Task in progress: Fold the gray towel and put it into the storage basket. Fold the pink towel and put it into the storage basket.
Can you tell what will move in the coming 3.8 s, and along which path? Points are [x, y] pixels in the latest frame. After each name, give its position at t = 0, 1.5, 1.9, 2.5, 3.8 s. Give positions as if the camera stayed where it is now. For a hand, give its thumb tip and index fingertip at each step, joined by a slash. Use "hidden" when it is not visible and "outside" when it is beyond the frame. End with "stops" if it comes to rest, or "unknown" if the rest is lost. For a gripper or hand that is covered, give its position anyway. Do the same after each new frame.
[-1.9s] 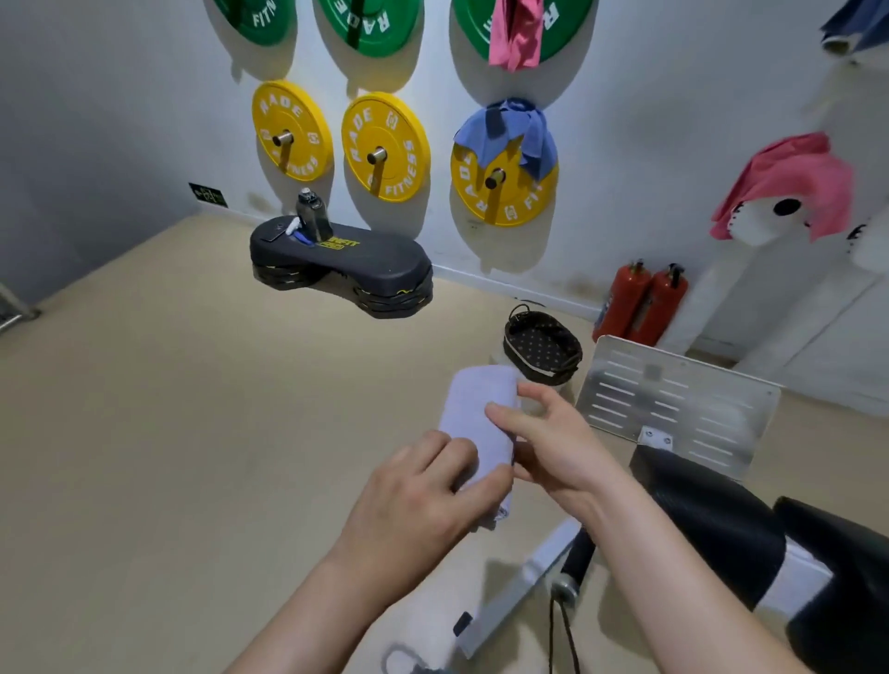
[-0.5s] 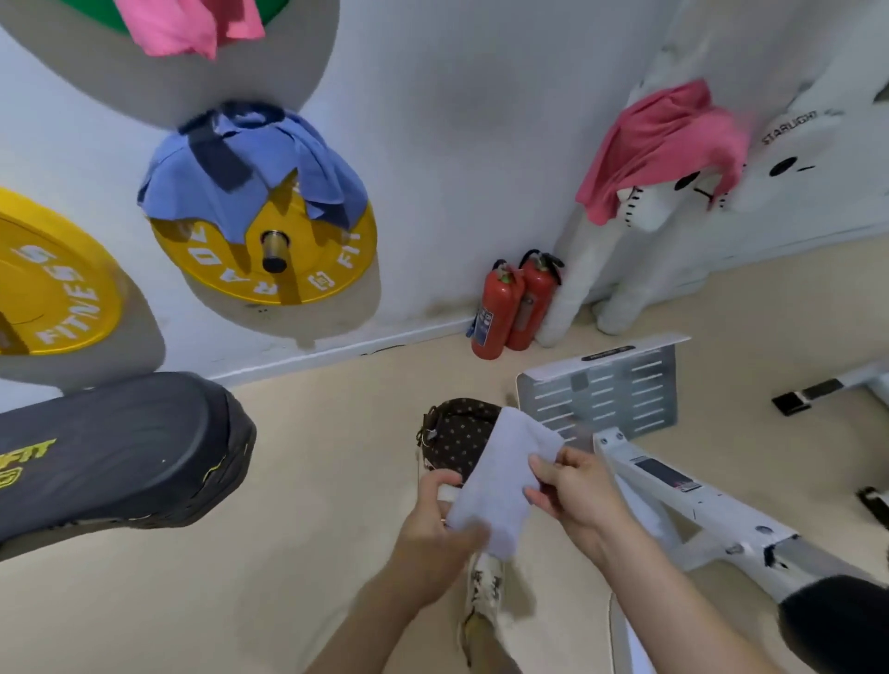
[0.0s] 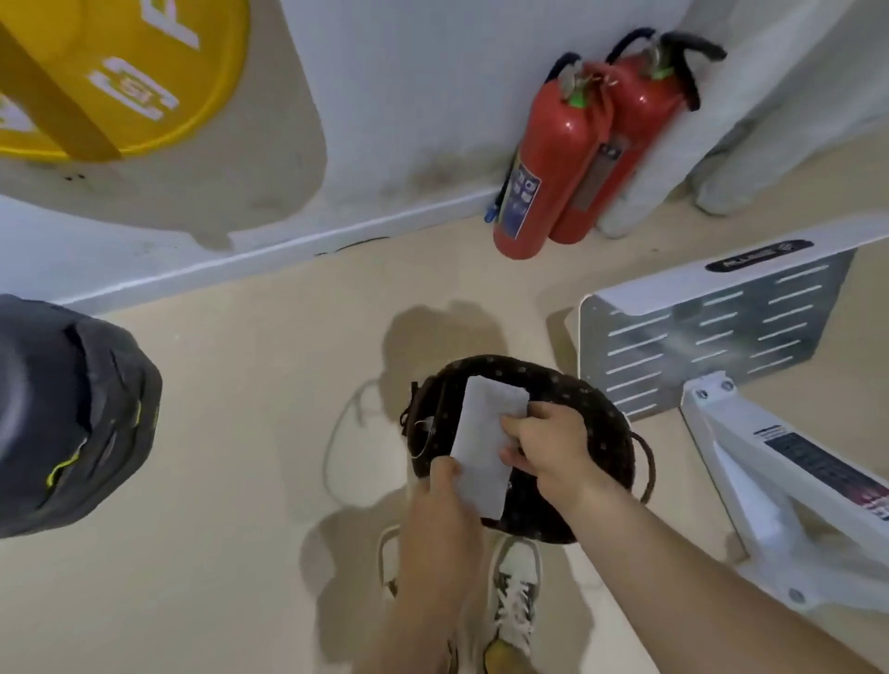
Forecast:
folded light gray towel: [485, 443] [476, 403] [481, 434] stops
left hand: [460, 499]/[463, 467] [483, 449]/[493, 433] unknown
right hand: [504, 419]/[500, 416] [532, 431]/[519, 382] [880, 230]/[767, 28] unknown

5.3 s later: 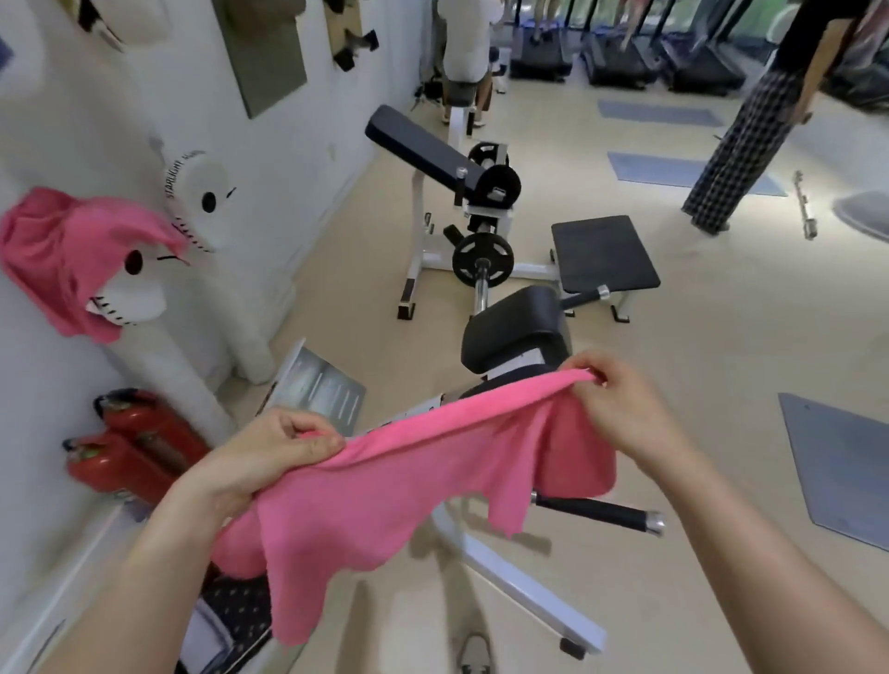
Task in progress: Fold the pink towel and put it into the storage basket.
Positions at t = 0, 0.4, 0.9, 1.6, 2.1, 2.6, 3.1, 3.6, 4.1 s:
bright pink towel: [417, 479] [505, 416] [506, 363] [514, 377] [529, 393] [533, 394] [521, 381] [516, 387] [509, 374]
left hand: [353, 438]/[344, 450] [371, 365]/[385, 378] [495, 343]/[490, 355] [593, 388]/[598, 397] [523, 292]/[525, 289] [512, 289]/[513, 294] [490, 274]/[488, 272] [536, 317]/[536, 313] [541, 429]/[539, 441]
right hand: [577, 382]/[552, 382] [634, 351]/[644, 340] [617, 245]/[617, 243] [594, 274]/[592, 275] [580, 294]/[575, 285] [574, 279]/[568, 276] [563, 285]/[562, 287] [563, 277]/[546, 273] [592, 376]/[564, 373]

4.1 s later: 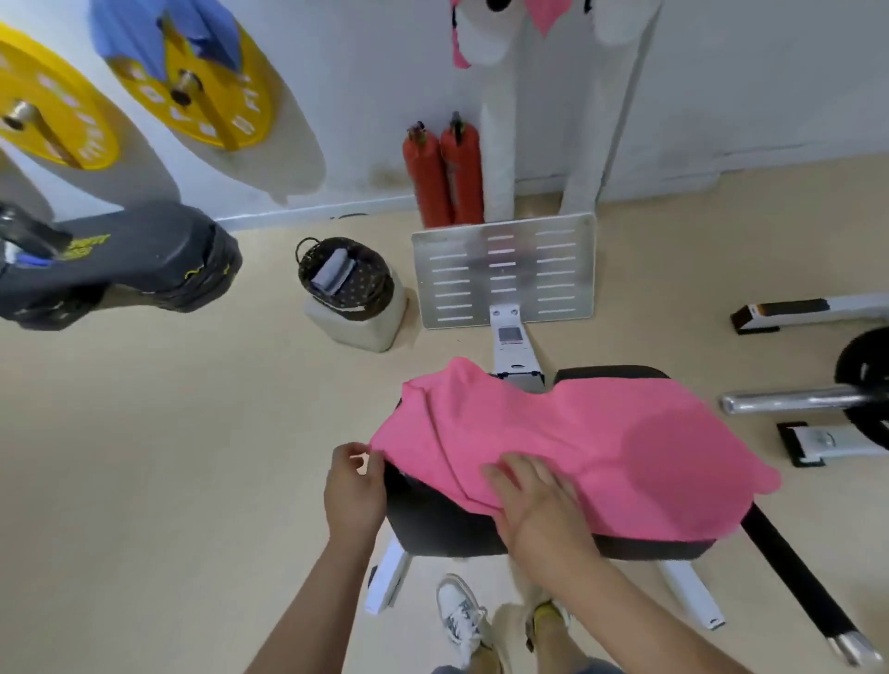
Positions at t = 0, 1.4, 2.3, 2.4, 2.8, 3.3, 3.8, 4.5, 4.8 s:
bright pink towel: [569, 447] [538, 439] [550, 436] [550, 436] [553, 440] [555, 442] [573, 471] [659, 464] [668, 459]
left hand: [378, 449]/[369, 449] [376, 432]/[378, 425] [383, 505]/[381, 487] [412, 501]/[404, 488] [405, 418]/[422, 382] [422, 336]/[433, 340] [448, 312]/[461, 318] [676, 392]/[684, 394] [659, 390]/[674, 393]
right hand: [500, 549]/[486, 491] [396, 425]/[406, 401] [437, 401]/[429, 376] [419, 411]/[432, 393] [436, 402]/[432, 408] [428, 458]/[430, 445] [508, 511]/[535, 525] [756, 467]/[761, 488] [704, 394]/[690, 382]

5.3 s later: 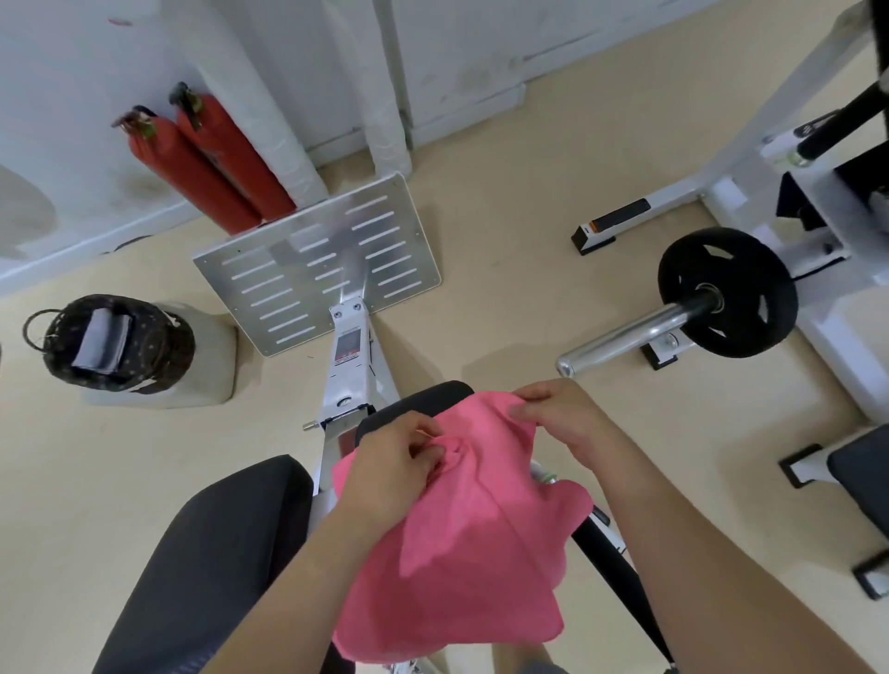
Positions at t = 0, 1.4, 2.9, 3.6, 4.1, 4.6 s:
bright pink towel: [465, 535] [448, 619] outside [441, 557] [457, 612] [458, 609]
left hand: [436, 448]/[448, 439] [447, 462]/[458, 456] [100, 541]/[22, 578] [456, 395]/[461, 386] [524, 573]/[534, 549] [518, 543]/[530, 540]
right hand: [511, 416]/[504, 403] [456, 492]/[450, 455] outside [563, 607]/[590, 589] [547, 616]/[554, 596] [563, 596]/[570, 600]

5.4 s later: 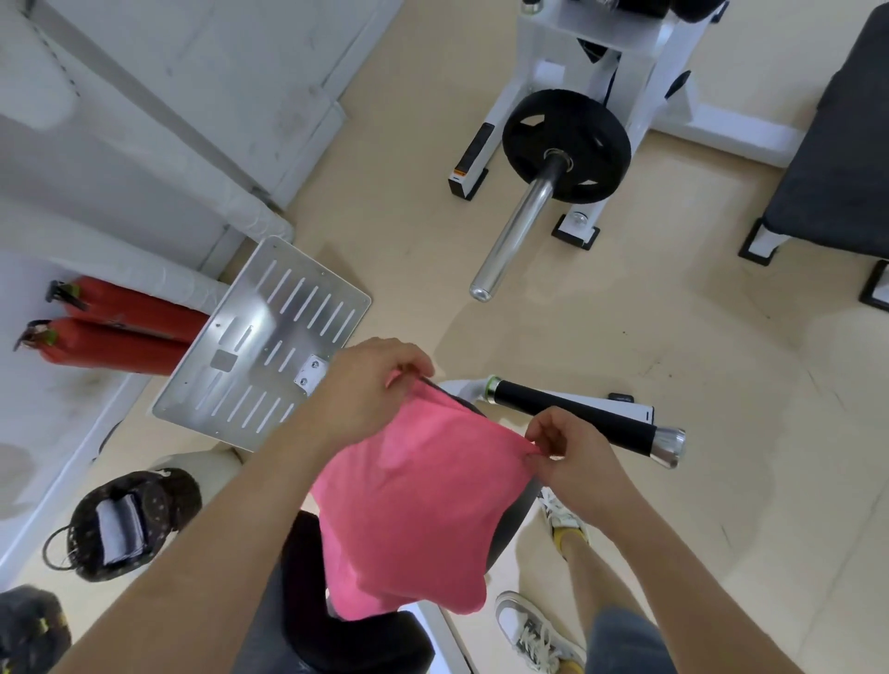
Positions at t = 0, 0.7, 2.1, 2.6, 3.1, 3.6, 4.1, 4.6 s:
bright pink towel: [417, 500] [412, 485] [367, 541] [391, 636] [410, 517] [419, 494] [418, 494] [413, 498]
left hand: [405, 377]/[428, 376] [378, 380]/[392, 369] [235, 655]/[258, 639] outside [257, 482]/[280, 478] [288, 452]/[307, 448] [312, 456]/[332, 449] [335, 439]/[342, 438]
right hand: [535, 465]/[529, 446] [519, 460]/[514, 448] [521, 606]/[513, 632] outside [557, 473]/[547, 469] [541, 431]/[528, 430] [522, 437]/[513, 433] [397, 404]/[382, 395]

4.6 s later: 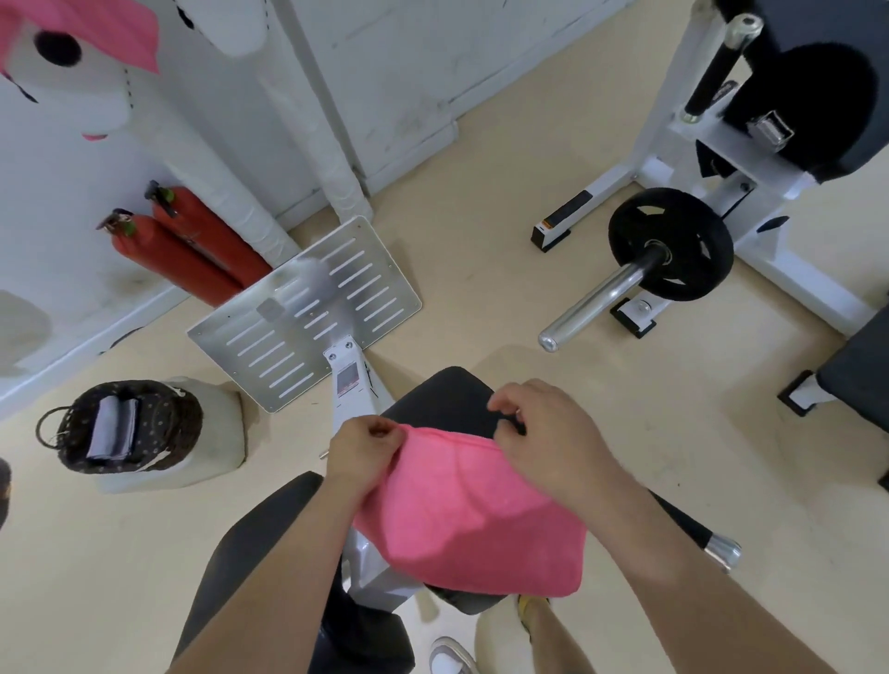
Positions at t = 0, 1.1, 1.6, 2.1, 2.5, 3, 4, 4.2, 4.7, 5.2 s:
bright pink towel: [469, 511] [464, 512] [421, 498] [153, 113] [458, 492] [487, 518] [477, 518] [477, 513] [470, 508] [466, 493]
left hand: [401, 428]/[407, 430] [373, 507]/[339, 533] [309, 485]/[313, 473] [73, 219]/[69, 166] [459, 626]/[484, 589] outside/[527, 667] [401, 503]/[412, 503] [393, 481]/[399, 480] [393, 471]/[383, 467] [388, 477]/[392, 449]
right hand: [497, 420]/[481, 406] [411, 428]/[400, 437] [378, 382]/[371, 386] [268, 67]/[249, 48] [569, 532]/[548, 526] [602, 604]/[591, 606] [497, 446]/[502, 450] [486, 425]/[487, 424] [481, 419]/[476, 401] [473, 429]/[455, 415]

